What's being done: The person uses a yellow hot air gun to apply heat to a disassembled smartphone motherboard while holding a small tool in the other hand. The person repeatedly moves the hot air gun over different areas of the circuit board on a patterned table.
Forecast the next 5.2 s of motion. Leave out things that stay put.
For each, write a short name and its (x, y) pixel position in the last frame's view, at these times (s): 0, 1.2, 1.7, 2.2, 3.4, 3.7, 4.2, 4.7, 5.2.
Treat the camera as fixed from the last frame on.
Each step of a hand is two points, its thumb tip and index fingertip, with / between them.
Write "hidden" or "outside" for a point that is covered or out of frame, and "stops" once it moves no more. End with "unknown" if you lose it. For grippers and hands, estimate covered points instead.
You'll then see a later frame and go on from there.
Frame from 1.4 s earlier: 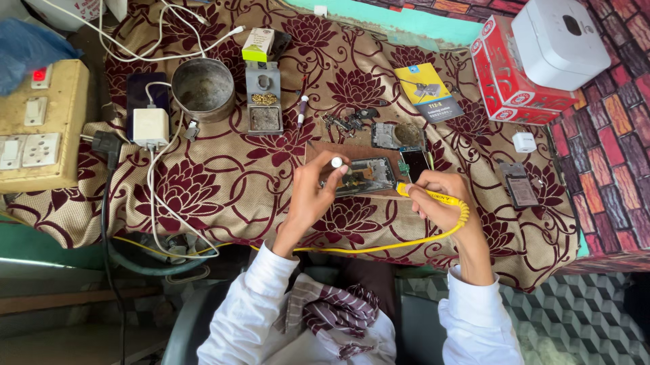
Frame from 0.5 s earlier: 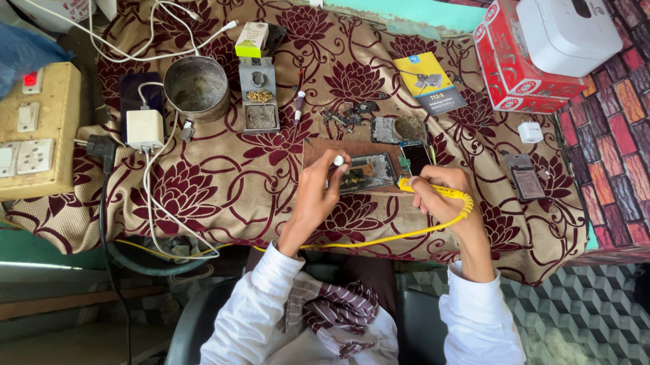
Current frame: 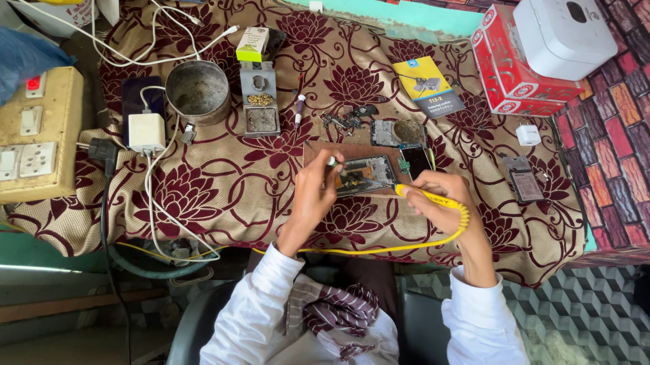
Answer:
right hand: (408, 194)/(410, 198) (409, 192)/(410, 196) (409, 192)/(411, 197) (411, 193)/(411, 196) (409, 193)/(409, 197) (410, 193)/(409, 196) (409, 193)/(409, 195) (417, 180)/(414, 192) (415, 179)/(415, 193)

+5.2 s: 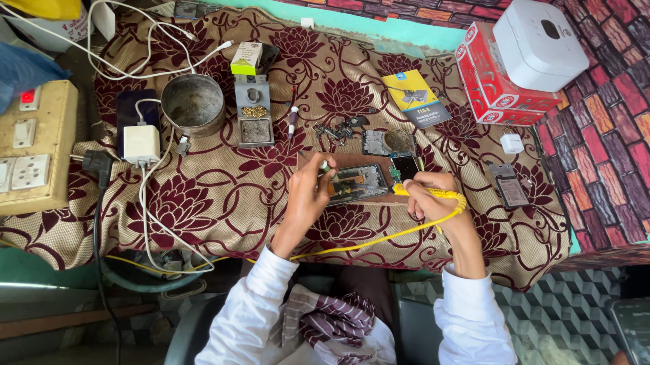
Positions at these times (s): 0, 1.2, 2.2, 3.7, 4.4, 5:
yellow soldering iron: (411, 191) (408, 191) (412, 207) (404, 216) (400, 211) (395, 208)
right hand: (407, 184)/(408, 197) (402, 192)/(404, 197) (408, 205)/(409, 211) (399, 216)/(399, 218) (395, 211)/(396, 214) (389, 208)/(391, 210)

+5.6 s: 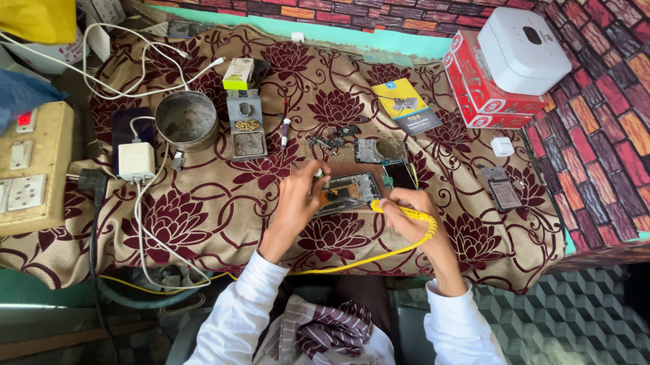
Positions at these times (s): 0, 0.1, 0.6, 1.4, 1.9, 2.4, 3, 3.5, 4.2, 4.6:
right hand: (383, 204)/(387, 216) (381, 206)/(387, 217) (381, 210)/(385, 217) (382, 211)/(386, 215) (386, 197)/(390, 210) (383, 212)/(387, 220) (376, 219)/(382, 220) (388, 196)/(390, 214) (381, 205)/(386, 213) (384, 203)/(385, 212)

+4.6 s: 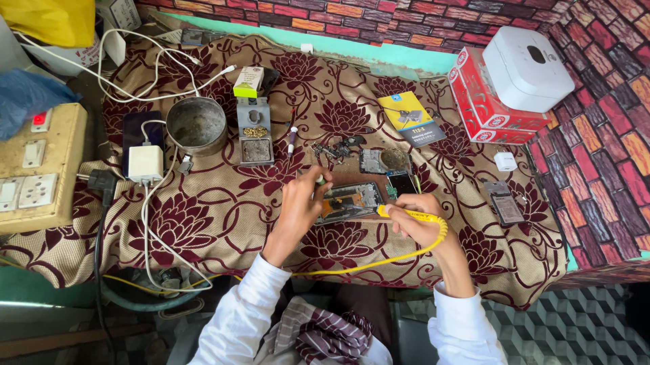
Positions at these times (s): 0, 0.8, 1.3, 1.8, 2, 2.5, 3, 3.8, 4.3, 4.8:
yellow soldering iron: (396, 213) (395, 216) (397, 216) (395, 218) (400, 220) (397, 236) (403, 230) (394, 231) (388, 230) (388, 230)
right hand: (388, 210)/(389, 220) (387, 217)/(388, 223) (391, 210)/(394, 225) (389, 218)/(391, 226) (394, 218)/(396, 227) (393, 234)/(396, 240) (401, 228)/(399, 233) (390, 229)/(389, 232) (384, 228)/(383, 231) (384, 227)/(384, 235)

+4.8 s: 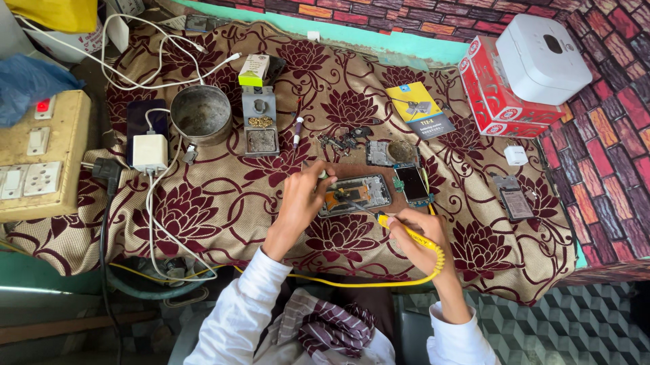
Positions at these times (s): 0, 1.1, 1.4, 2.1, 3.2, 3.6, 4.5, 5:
yellow soldering iron: (395, 225) (389, 210) (401, 211) stops
right hand: (391, 222)/(391, 230) (381, 207)/(390, 218) (398, 203)/(400, 219) (394, 213)/(394, 221) stops

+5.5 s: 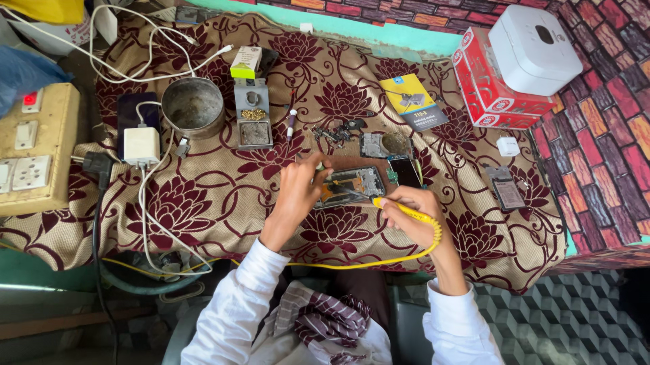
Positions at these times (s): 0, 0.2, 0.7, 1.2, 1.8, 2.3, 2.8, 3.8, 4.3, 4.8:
yellow soldering iron: (390, 206) (388, 207) (387, 208) (388, 213) (398, 219) (389, 207) (396, 221) (391, 217) (389, 207) (387, 205)
right hand: (384, 205)/(383, 209) (380, 207)/(385, 214) (381, 205)/(382, 212) (380, 210)/(382, 215) (393, 218)/(391, 221) (385, 205)/(382, 207) (392, 221)/(391, 220) (387, 214)/(388, 221) (383, 205)/(390, 213) (379, 202)/(388, 210)

